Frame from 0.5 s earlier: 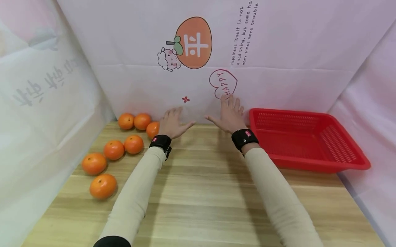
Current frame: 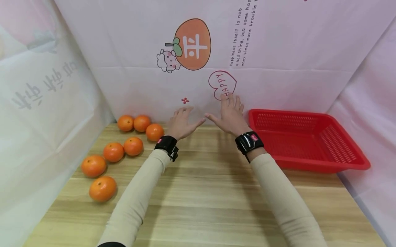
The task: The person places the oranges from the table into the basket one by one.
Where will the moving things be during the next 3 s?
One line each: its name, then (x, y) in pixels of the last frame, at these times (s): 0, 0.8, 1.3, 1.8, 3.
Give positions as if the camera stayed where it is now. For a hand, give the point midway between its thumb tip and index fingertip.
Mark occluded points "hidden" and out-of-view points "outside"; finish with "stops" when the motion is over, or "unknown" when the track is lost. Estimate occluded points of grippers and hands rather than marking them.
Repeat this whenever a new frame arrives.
left hand: (202, 113) (220, 119) (224, 125) (231, 134) (245, 133)
right hand: (218, 104) (242, 112) (264, 121) (294, 130) (357, 144)

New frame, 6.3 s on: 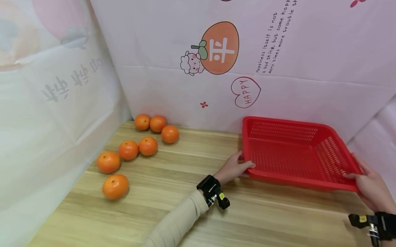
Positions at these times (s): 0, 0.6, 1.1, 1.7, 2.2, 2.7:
red plastic basket: (296, 153) (283, 152) (272, 152) (253, 150) (240, 149) (234, 148)
left hand: (257, 159) (243, 158) (232, 158) (214, 156) (200, 155) (193, 153)
right hand: (355, 161) (338, 159) (322, 159) (303, 158) (289, 156) (279, 160)

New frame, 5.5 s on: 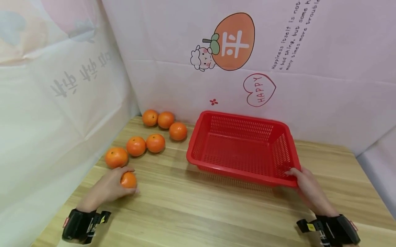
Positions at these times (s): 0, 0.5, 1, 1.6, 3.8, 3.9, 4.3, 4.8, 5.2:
orange: (127, 181) (127, 181) (128, 180) (131, 175) (187, 142) (190, 143) (198, 140) (210, 138) (216, 135)
left hand: (141, 181) (140, 182) (139, 182) (143, 175) (200, 145) (201, 146) (209, 144) (220, 141) (226, 140)

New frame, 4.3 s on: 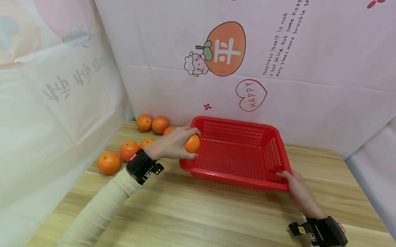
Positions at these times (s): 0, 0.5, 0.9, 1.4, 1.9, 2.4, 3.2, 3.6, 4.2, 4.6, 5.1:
orange: (191, 143) (203, 141) (209, 138) (216, 138) (230, 138) (242, 141) (255, 147) (259, 149) stops
left hand: (202, 147) (213, 145) (219, 143) (226, 142) (238, 143) (249, 146) (263, 149) (268, 150) stops

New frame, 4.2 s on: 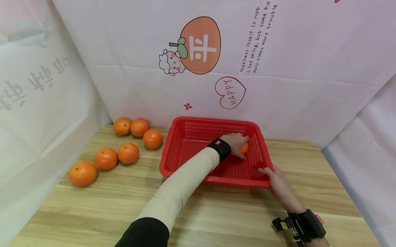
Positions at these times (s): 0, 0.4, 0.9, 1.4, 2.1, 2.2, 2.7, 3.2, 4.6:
left hand: (251, 150) (251, 151) (251, 149) (253, 145) (253, 133) (252, 131) (239, 123) (212, 120) (148, 129)

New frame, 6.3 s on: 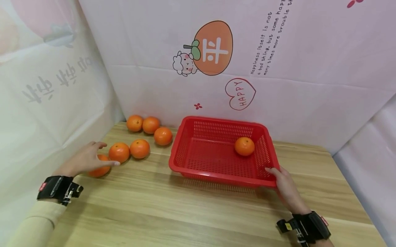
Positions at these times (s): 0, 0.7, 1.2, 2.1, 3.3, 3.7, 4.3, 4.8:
orange: (99, 166) (101, 163) (101, 162) (95, 162) hidden (108, 152) (117, 147) (125, 144)
left hand: (115, 154) (116, 161) (116, 162) (109, 163) unknown

